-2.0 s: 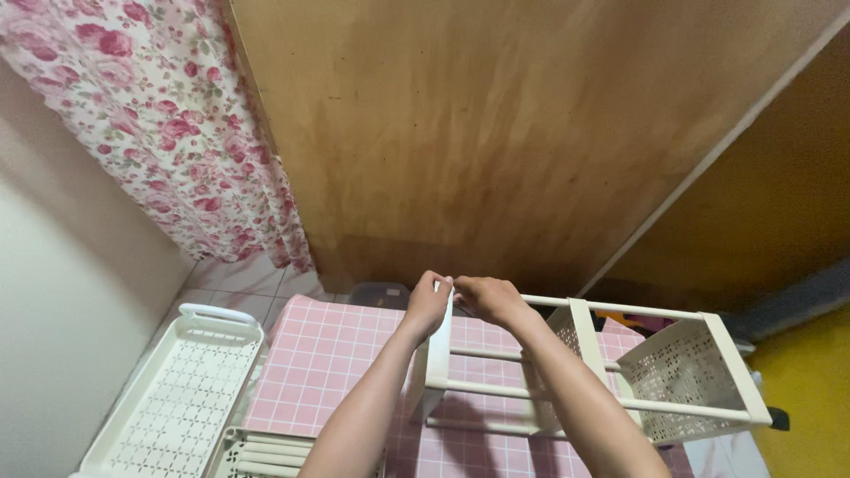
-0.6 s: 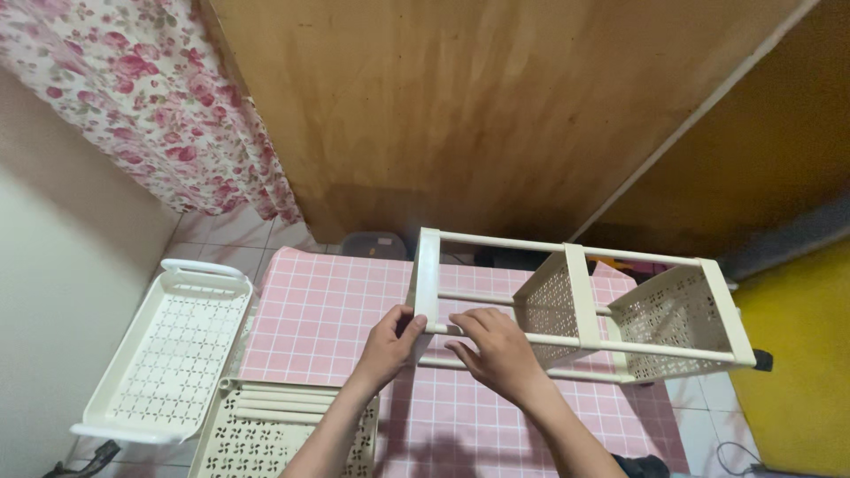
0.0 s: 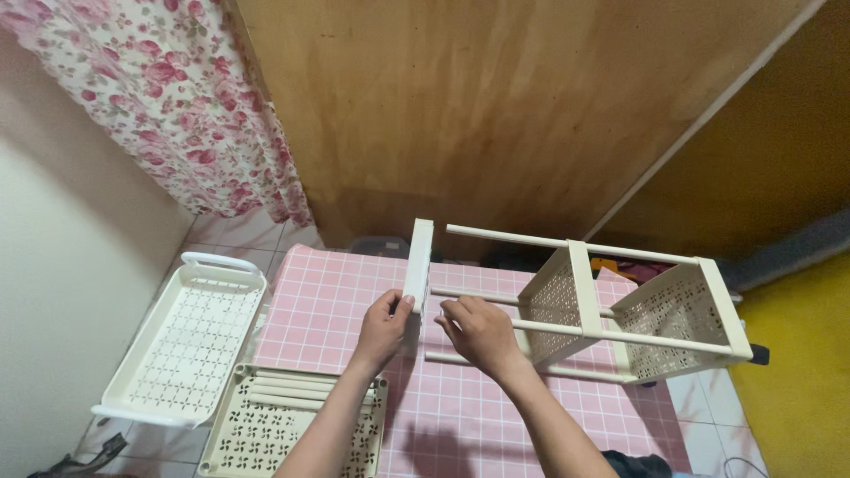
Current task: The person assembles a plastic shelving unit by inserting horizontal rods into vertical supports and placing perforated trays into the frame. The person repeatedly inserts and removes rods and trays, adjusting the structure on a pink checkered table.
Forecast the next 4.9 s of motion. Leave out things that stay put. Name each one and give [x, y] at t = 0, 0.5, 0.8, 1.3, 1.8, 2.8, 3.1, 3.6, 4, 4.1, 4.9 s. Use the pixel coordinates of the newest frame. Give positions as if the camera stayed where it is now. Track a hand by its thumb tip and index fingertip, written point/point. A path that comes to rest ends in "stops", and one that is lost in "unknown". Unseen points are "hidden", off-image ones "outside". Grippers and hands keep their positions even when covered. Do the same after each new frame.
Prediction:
beige perforated tray: [416, 281] [383, 276] [379, 264] [348, 308] [303, 405] [301, 429] [301, 430] [306, 428] [313, 379] [315, 355] [328, 309]
left hand: [411, 299]/[416, 309] [409, 320]/[405, 317] [421, 335]/[414, 325] [256, 315]/[259, 307] [219, 428]/[220, 406] [215, 447]/[218, 436] [218, 424]/[227, 429] [222, 411]/[243, 419] [227, 363]/[248, 380] [232, 341]/[251, 357] [256, 296]/[267, 313]
right hand: [438, 321]/[443, 310] [429, 297]/[436, 275] [420, 286]/[432, 264] [425, 329]/[427, 306] [390, 421]/[396, 403] [387, 437]/[392, 420] [383, 437]/[396, 421] [382, 437]/[378, 445] [390, 394]/[387, 407] [389, 371]/[386, 384] [392, 323]/[390, 332]

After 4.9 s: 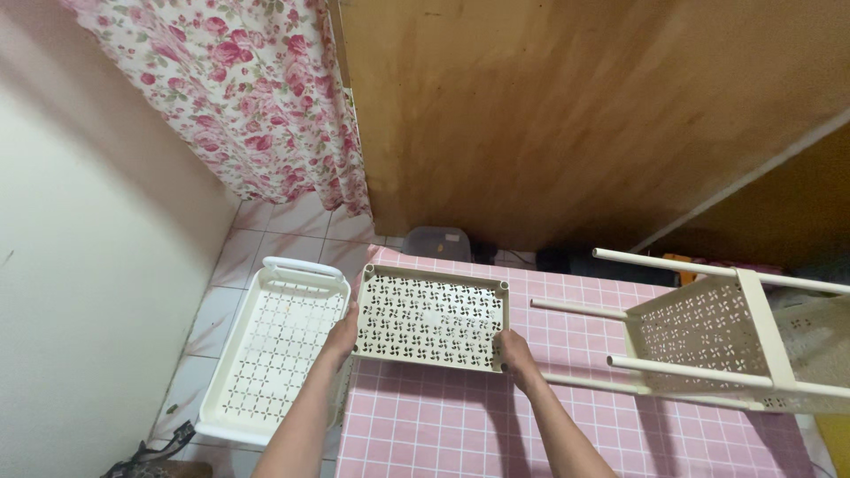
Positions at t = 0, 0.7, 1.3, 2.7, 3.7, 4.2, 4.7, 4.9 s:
cream plastic rod: [688, 372] [688, 372] [688, 372] [649, 343] [635, 350] [630, 420] [661, 409] [664, 423]
left hand: [354, 302]/[357, 317] [364, 336]/[347, 323] [457, 431]/[436, 377] [761, 378]/[745, 365] [751, 393]/[708, 375] [704, 429]/[689, 418] [645, 432]/[623, 405] [656, 447]/[633, 428]
right hand: [499, 335]/[494, 344] [511, 367]/[526, 349] [545, 443]/[573, 403] [757, 314]/[751, 285] [781, 322]/[779, 293] [751, 442]/[745, 421] [732, 419]/[722, 403] [708, 439]/[718, 420]

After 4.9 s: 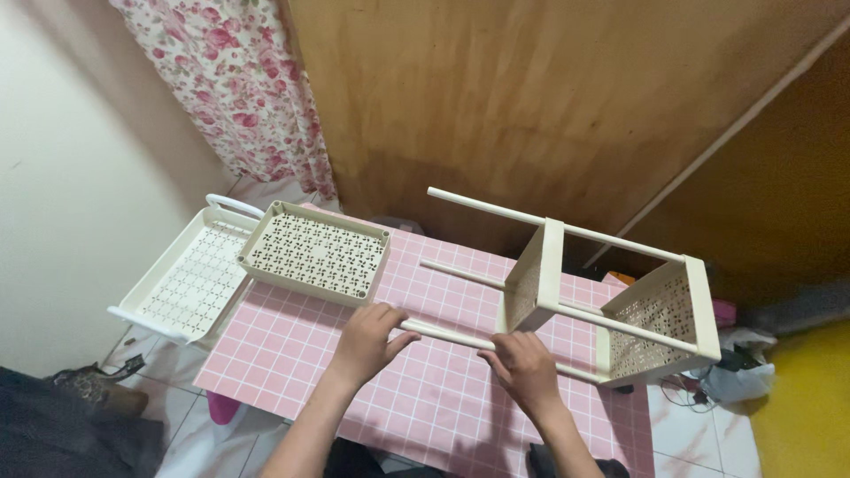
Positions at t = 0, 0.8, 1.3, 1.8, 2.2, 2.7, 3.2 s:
cream plastic rod: [449, 336] [357, 292] [331, 246] [333, 236] [329, 226] stops
left hand: [416, 337]/[402, 320] [340, 296]/[326, 286] [304, 248]/[304, 240] [308, 236]/[308, 226] [315, 239]/[313, 230] [324, 246]/[324, 232] [334, 278]/[329, 265]
right hand: [483, 355]/[494, 341] [380, 303]/[392, 300] [362, 258]/[361, 251] [367, 250]/[365, 245] [366, 248]/[367, 243] [362, 248]/[361, 233] [385, 287]/[390, 277]

